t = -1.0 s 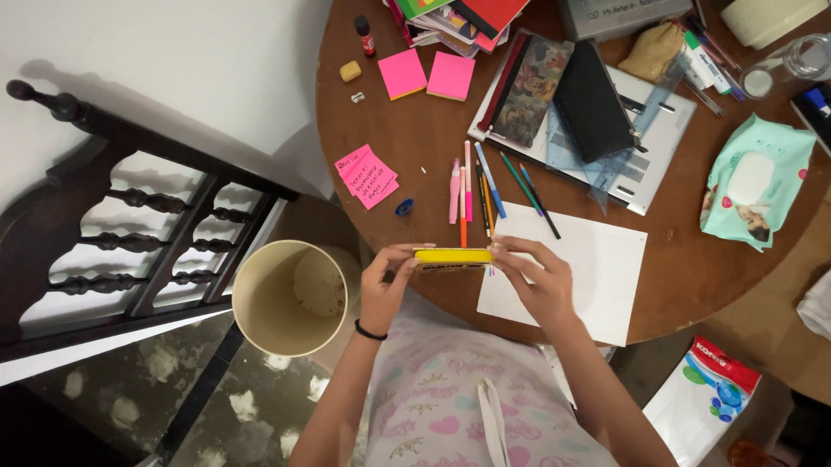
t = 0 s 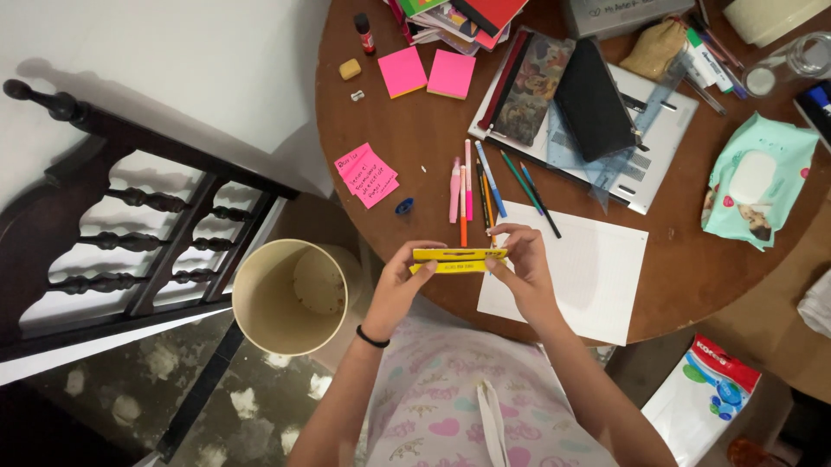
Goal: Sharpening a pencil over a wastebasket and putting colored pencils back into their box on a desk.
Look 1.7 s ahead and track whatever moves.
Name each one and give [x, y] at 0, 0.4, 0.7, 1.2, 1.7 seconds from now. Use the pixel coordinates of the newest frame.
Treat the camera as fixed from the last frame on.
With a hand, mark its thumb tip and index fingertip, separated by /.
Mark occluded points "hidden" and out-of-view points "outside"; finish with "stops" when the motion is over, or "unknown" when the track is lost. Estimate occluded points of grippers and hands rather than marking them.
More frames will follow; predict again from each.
yellow colored pencil box: [457, 261] [456, 266] [455, 271] [408, 240] [322, 188]
left hand: [435, 265]/[438, 248] [439, 278]/[442, 263] [440, 280]/[444, 265] [389, 251]/[389, 241] [312, 203]/[310, 195]
right hand: [488, 262]/[507, 246] [486, 265]/[494, 249] [487, 270]/[482, 258] [502, 228]/[501, 197] [540, 256]/[528, 247]

